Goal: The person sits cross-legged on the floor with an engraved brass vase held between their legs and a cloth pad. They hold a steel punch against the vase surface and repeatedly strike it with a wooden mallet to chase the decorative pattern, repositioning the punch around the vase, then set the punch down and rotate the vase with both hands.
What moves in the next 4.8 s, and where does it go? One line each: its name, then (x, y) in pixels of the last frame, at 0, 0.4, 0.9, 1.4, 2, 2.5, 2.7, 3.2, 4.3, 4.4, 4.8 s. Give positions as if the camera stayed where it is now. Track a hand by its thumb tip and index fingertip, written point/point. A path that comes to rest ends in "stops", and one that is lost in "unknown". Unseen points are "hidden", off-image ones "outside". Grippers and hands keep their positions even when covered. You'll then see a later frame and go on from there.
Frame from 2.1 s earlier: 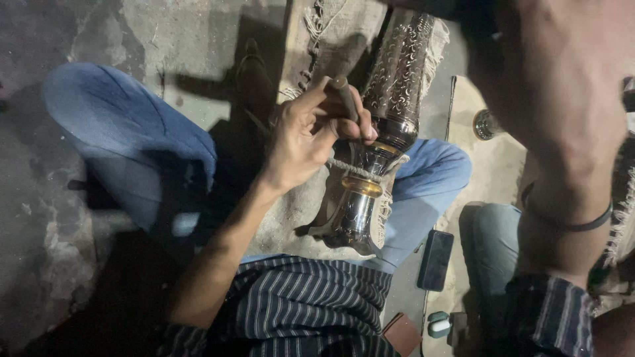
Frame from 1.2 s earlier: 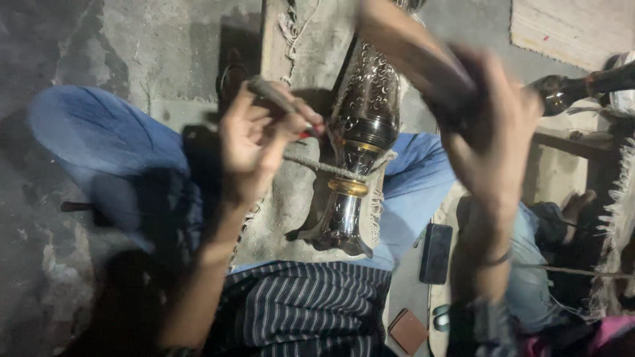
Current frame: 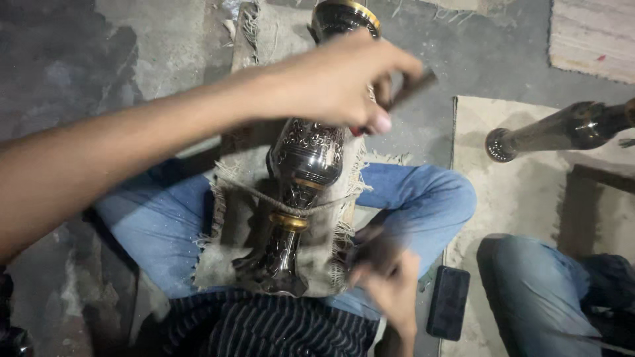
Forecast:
steel punch with red tip: (399, 97) (362, 103) (363, 112) (383, 121) (391, 145) (399, 175) (398, 189) (393, 161) (353, 109) (341, 106) (320, 99)
flat wooden mallet: (377, 253) (270, 337) (417, 219) (469, 103) (470, 139) (477, 192) (527, 217) (512, 203) (520, 61) (445, 60) (399, 48)
engraved dark brass vase: (310, 154) (308, 155) (301, 166) stops
left hand: (384, 123)/(420, 86) (355, 136)/(367, 99) (352, 145)/(378, 90) (356, 135)/(391, 93) (364, 149)/(406, 115) (372, 173)/(422, 165) (365, 184)/(418, 184) (369, 168)/(410, 166) (331, 122)/(359, 104) (326, 124)/(339, 98) (329, 119)/(322, 89)
right hand: (358, 261)/(362, 243) (312, 301)/(273, 278) (408, 240)/(408, 203) (480, 142)/(510, 88) (476, 173)/(508, 103) (451, 199)/(525, 170) (457, 203)/(521, 187) (446, 214)/(506, 184) (460, 115)/(464, 61) (456, 91)/(468, 65) (451, 65)/(447, 14)

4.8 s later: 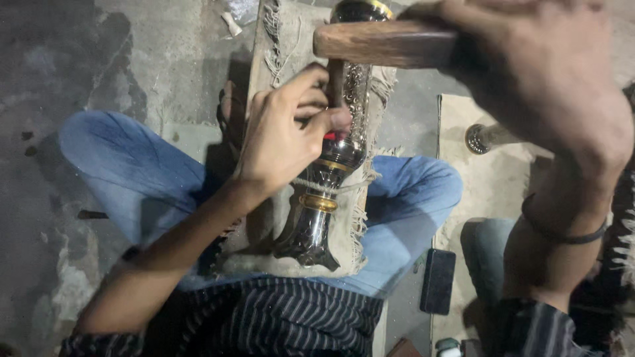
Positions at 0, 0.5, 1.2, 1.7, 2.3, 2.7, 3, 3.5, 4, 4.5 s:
steel punch with red tip: (336, 91) (359, 94) (348, 101) (352, 99) (371, 99) (389, 113) (401, 127) (410, 163) (409, 172) (361, 98)
flat wooden mallet: (412, 46) (527, 28) (501, 29) (432, 30) (490, 46) (507, 61) (469, 123) (459, 172) (445, 212) (442, 167)
left hand: (345, 110)/(339, 82) (350, 109)/(363, 90) (340, 116)/(347, 96) (343, 113)/(351, 90) (360, 117)/(376, 93) (360, 124)/(389, 99) (378, 140)/(406, 106) (381, 172)/(424, 153) (381, 172)/(410, 180) (365, 129)/(361, 99)
right hand: (456, 63)/(457, 17) (493, 47)/(520, 25) (467, 46)/(468, 42) (470, 67)/(471, 23) (464, 77)/(459, 42) (471, 115)/(474, 74) (462, 156)/(486, 109) (432, 187)/(487, 168) (423, 196)/(465, 194) (404, 179)/(421, 168)

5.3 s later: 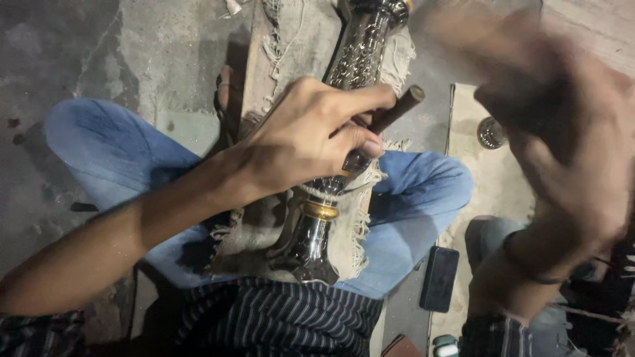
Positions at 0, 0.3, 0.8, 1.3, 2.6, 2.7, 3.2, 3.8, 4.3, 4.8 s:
steel punch with red tip: (387, 118) (405, 138) (417, 163) (410, 129) (389, 113) (382, 108) (357, 110) (350, 122) (385, 103) (426, 150)
flat wooden mallet: (501, 64) (482, 120) (518, 183) (514, 180) (487, 88) (573, 93) (416, 63) (403, 86) (481, 160) (518, 170)
left hand: (370, 126)/(375, 115) (367, 126)/(403, 121) (372, 146)/(435, 149) (397, 141)/(441, 121) (363, 115)/(392, 102) (363, 121)/(384, 103) (357, 126)/(358, 117) (348, 141)/(347, 132) (370, 137)/(392, 97) (389, 144)/(447, 137)
right hand: (490, 121)/(523, 34) (513, 150)/(554, 110) (463, 184)/(531, 161) (451, 192)/(507, 164) (516, 126)/(552, 76) (530, 115)/(559, 59) (465, 64)/(461, 22) (472, 124)/(479, 54) (429, 172)/(457, 161) (478, 180)/(528, 137)

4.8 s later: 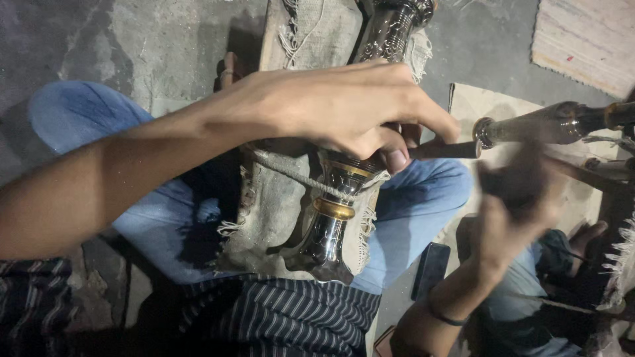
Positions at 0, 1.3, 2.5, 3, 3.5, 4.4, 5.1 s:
steel punch with red tip: (437, 151) (374, 108) (442, 159) (428, 140) (430, 152) (414, 86) (412, 167)
flat wooden mallet: (521, 174) (575, 105) (523, 181) (567, 178) (549, 177) (457, 207) (430, 181)
left hand: (399, 144)/(458, 139) (363, 133)/(372, 101) (398, 150)/(445, 156) (392, 142)/(428, 118) (382, 133)/(447, 131) (395, 117)/(431, 72) (388, 172)/(433, 162)
right hand: (481, 181)/(532, 141) (505, 136)/(557, 80) (472, 189)/(519, 177) (520, 184)/(586, 161) (505, 184)/(563, 156) (416, 194)/(446, 184) (386, 191)/(403, 185)

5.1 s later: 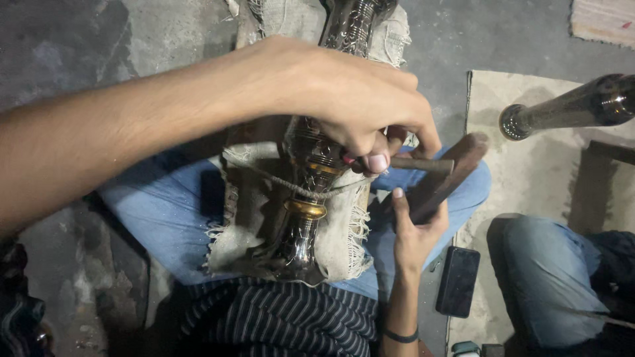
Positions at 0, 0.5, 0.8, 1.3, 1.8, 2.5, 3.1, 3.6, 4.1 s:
steel punch with red tip: (405, 163) (404, 176) (405, 173) (407, 131) (409, 147) (415, 138) (403, 153) (400, 154) (408, 158)
flat wooden mallet: (446, 178) (506, 218) (439, 201) (432, 177) (475, 168) (456, 156) (447, 174) (462, 181) (458, 173)
left hand: (376, 169)/(430, 156) (380, 185)/(432, 181) (364, 160)/(403, 169) (388, 153)/(415, 123) (382, 161)/(424, 143) (376, 137)/(432, 120) (372, 151)/(414, 144) (377, 163)/(420, 141) (381, 166)/(437, 146)
right hand: (398, 192)/(417, 185) (426, 198)/(456, 196) (395, 209)/(442, 192) (388, 195)/(415, 176) (415, 187)/(448, 166) (419, 187)/(454, 154) (410, 199)/(457, 167) (409, 194)/(453, 178) (415, 190)/(472, 164)

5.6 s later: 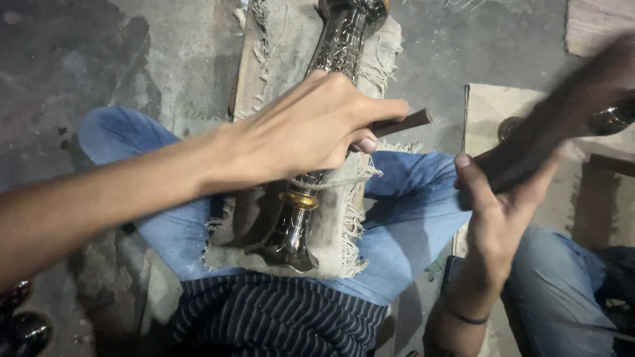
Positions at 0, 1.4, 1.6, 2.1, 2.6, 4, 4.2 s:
steel punch with red tip: (395, 125) (402, 166) (405, 168) (407, 136) (395, 125) (403, 152) (404, 155)
flat wooden mallet: (546, 124) (508, 195) (505, 191) (482, 149) (470, 122) (516, 174) (546, 185)
left hand: (371, 135)/(402, 109) (376, 172)/(420, 159) (376, 167)/(417, 165) (351, 133)/(407, 113) (362, 138)/(387, 112) (374, 156)/(413, 146) (381, 158)/(426, 150)
right hand: (468, 168)/(548, 129) (428, 196)/(486, 180) (426, 190)/(493, 176) (457, 176)/(489, 139) (473, 161)/(527, 98) (447, 197)/(498, 167) (454, 188)/(518, 171)

